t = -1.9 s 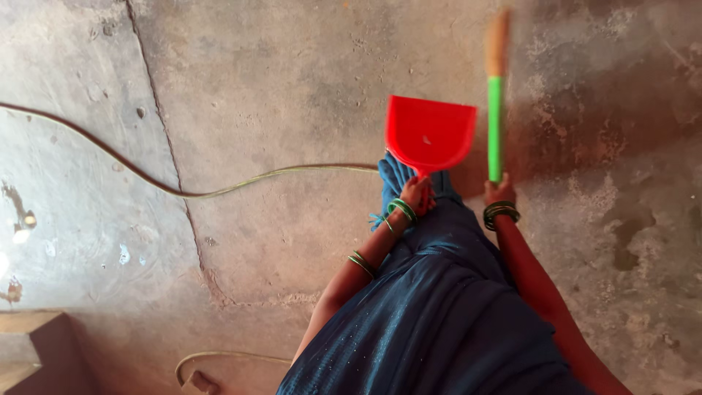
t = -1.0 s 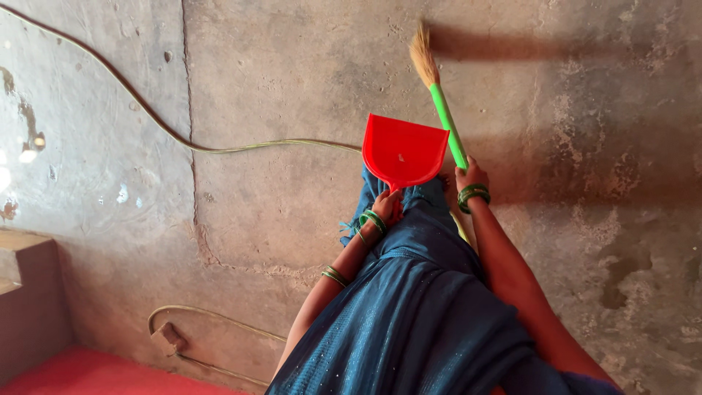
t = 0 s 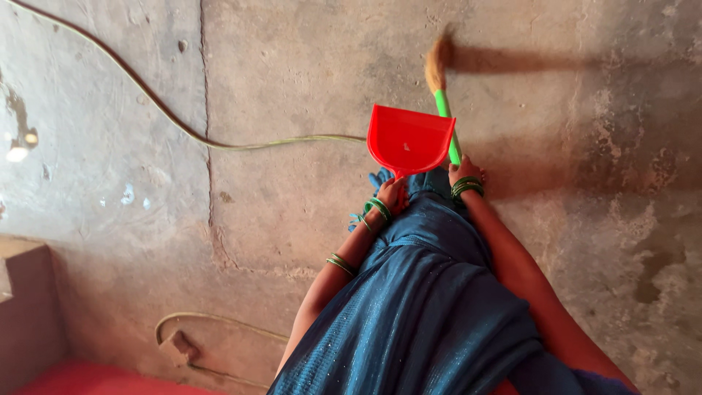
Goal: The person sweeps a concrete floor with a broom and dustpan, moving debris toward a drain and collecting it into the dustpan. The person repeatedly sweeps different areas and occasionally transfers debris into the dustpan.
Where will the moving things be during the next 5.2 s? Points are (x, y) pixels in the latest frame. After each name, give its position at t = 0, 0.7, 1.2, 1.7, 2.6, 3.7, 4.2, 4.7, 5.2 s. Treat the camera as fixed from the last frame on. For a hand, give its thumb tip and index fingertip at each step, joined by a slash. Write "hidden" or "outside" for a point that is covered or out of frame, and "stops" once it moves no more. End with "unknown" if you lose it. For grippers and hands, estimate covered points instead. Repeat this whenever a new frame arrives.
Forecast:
red plastic dustpan: (409, 143) (448, 124) (490, 61) (538, 42) (556, 30) outside outside outside outside
grass broom with green handle: (442, 101) (537, 122) (494, 18) outside outside outside outside outside outside
left hand: (405, 175)/(407, 182) (437, 155)/(435, 166) (479, 101)/(478, 112) (524, 82)/(513, 95) (537, 68)/(525, 82) outside outside outside outside
right hand: (450, 162)/(462, 156) (516, 161)/(524, 167) (517, 88)/(526, 83) (613, 73)/(623, 81) (575, 76)/(589, 60) outside outside outside outside

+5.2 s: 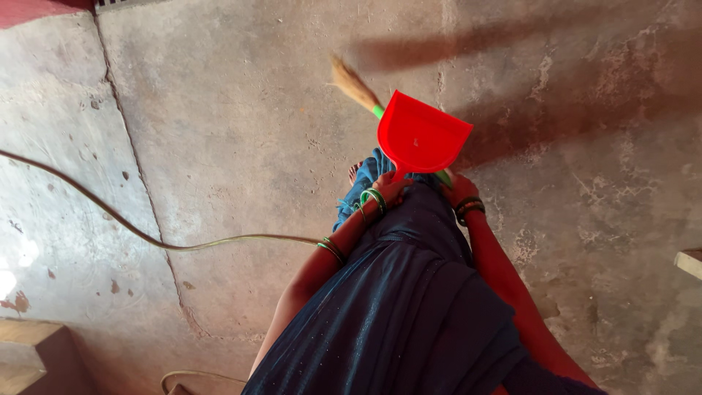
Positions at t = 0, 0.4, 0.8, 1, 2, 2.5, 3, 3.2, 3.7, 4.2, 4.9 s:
red plastic dustpan: (421, 137) (423, 145) (409, 146) (400, 146) (368, 202) (396, 212) (435, 184) (448, 173) (476, 154) (552, 118) (583, 59)
grass broom with green handle: (380, 112) (538, 84) (484, 80) (416, 86) (455, 214) (354, 183) (513, 164) (565, 189) (467, 106) (628, 87) (536, 23)
left hand: (411, 180)/(404, 183) (413, 183)/(406, 187) (402, 184)/(397, 188) (395, 185)/(390, 190) (361, 230)/(358, 235) (380, 238)/(377, 242) (420, 209)/(414, 218) (431, 202)/(424, 212) (457, 185)/(449, 193) (520, 151)/(510, 153) (555, 99)/(542, 104)
right hand: (440, 184)/(444, 164) (507, 158)/(529, 153) (477, 148)/(493, 140) (439, 151)/(452, 132) (435, 247)/(447, 249) (386, 249)/(393, 227) (487, 231)/(500, 228) (534, 215)/(529, 217) (486, 188)/(495, 178) (573, 166)/(594, 165) (549, 110)/(560, 105)

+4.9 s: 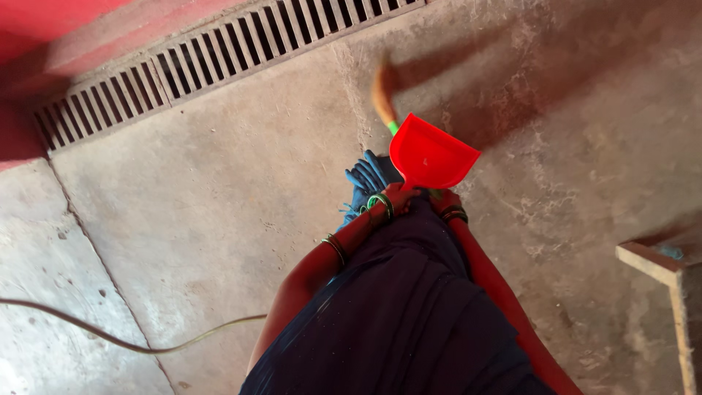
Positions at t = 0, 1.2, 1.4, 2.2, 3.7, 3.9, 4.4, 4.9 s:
red plastic dustpan: (431, 156) (414, 118) (391, 134) (342, 184) (311, 204) (308, 199) (292, 203) (247, 189)
grass broom with green handle: (394, 128) (420, 67) (388, 95) (353, 127) (285, 235) (273, 219) (277, 155) (218, 196)
left hand: (419, 191)/(414, 193) (436, 154)/(431, 160) (418, 166)/(416, 175) (365, 207)/(367, 210) (338, 225)/(344, 225) (336, 219)/(342, 219) (319, 215)/(327, 216) (279, 191)/(286, 194)
right hand: (425, 193)/(434, 185) (454, 122)/(463, 109) (437, 142)/(438, 119) (392, 160)/(397, 148) (349, 227)/(343, 214) (344, 219)/(338, 203) (313, 166)/(321, 166) (269, 162)/(259, 152)

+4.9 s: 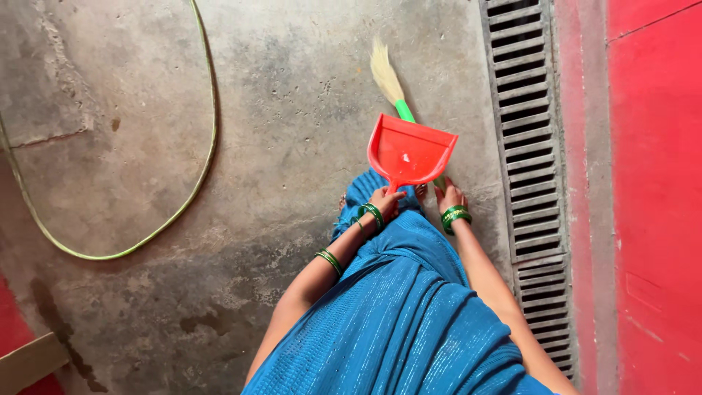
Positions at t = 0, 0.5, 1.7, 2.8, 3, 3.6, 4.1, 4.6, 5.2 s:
red plastic dustpan: (409, 153) (432, 156) (498, 72) (491, 12) (491, 11) (437, 71) (432, 151) (460, 126) (460, 105)
grass broom with green handle: (404, 111) (487, 133) (482, 60) outside outside outside (461, 131) (460, 34) (480, 104)
left hand: (405, 191)/(400, 193) (427, 188)/(420, 194) (494, 104)/(484, 112) (505, 40)/(502, 50) (512, 43)/(505, 53) (482, 82)/(477, 90) (464, 130)/(471, 136) (493, 121)/(494, 127) (490, 103)/(494, 105)
right hand: (435, 184)/(446, 171) (476, 178)/(485, 178) (506, 125)/(515, 109) (567, 13)/outside outside (496, 27)/(499, 9) (512, 90)/(498, 100) (547, 23)/(519, 24) (531, 86)/(516, 93)

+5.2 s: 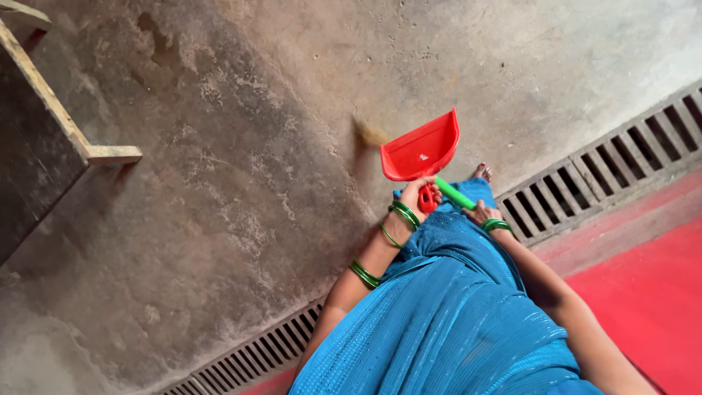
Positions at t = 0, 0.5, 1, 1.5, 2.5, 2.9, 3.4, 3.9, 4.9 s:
red plastic dustpan: (421, 153) (457, 137) (454, 125) (450, 111) (388, 45) (377, 49) (360, 12) outside outside
grass broom with green handle: (439, 182) (522, 98) (481, 72) (481, 69) (388, 88) (438, 3) outside outside outside
left hand: (431, 177)/(432, 181) (482, 158)/(481, 167) (481, 148)/(482, 150) (475, 141)/(473, 148) (409, 63)/(410, 69) (402, 59)/(404, 64) (392, 25)/(392, 34) outside outside
right hand: (468, 216)/(458, 207) (537, 165)/(532, 151) (521, 150)/(509, 141) (526, 121)/(515, 117) (431, 108)/(435, 103) (462, 64)/(458, 61) (423, 32)/(420, 28) outside outside

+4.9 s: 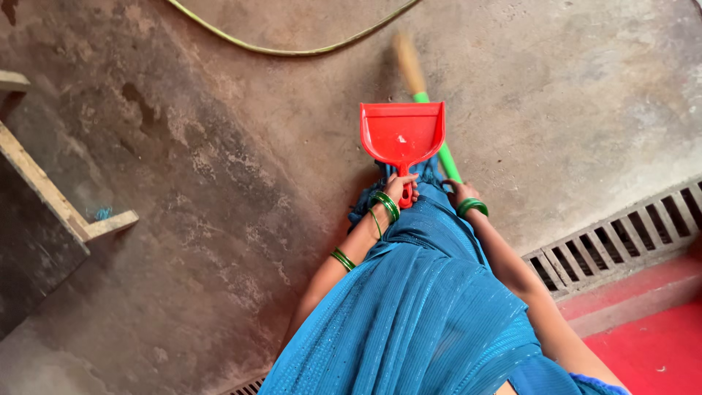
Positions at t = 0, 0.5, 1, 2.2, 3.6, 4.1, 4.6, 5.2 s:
red plastic dustpan: (401, 135) (430, 128) (428, 97) outside outside outside outside outside
grass broom with green handle: (422, 100) (467, 122) (536, 84) outside outside outside outside outside
left hand: (416, 174)/(413, 176) (435, 168)/(428, 169) (432, 135)/(427, 141) (421, 41)/(415, 48) outside outside outside outside
right hand: (444, 191)/(441, 177) (467, 203)/(467, 186) (480, 151)/(487, 142) (471, 63)/(479, 58) outside outside outside outside

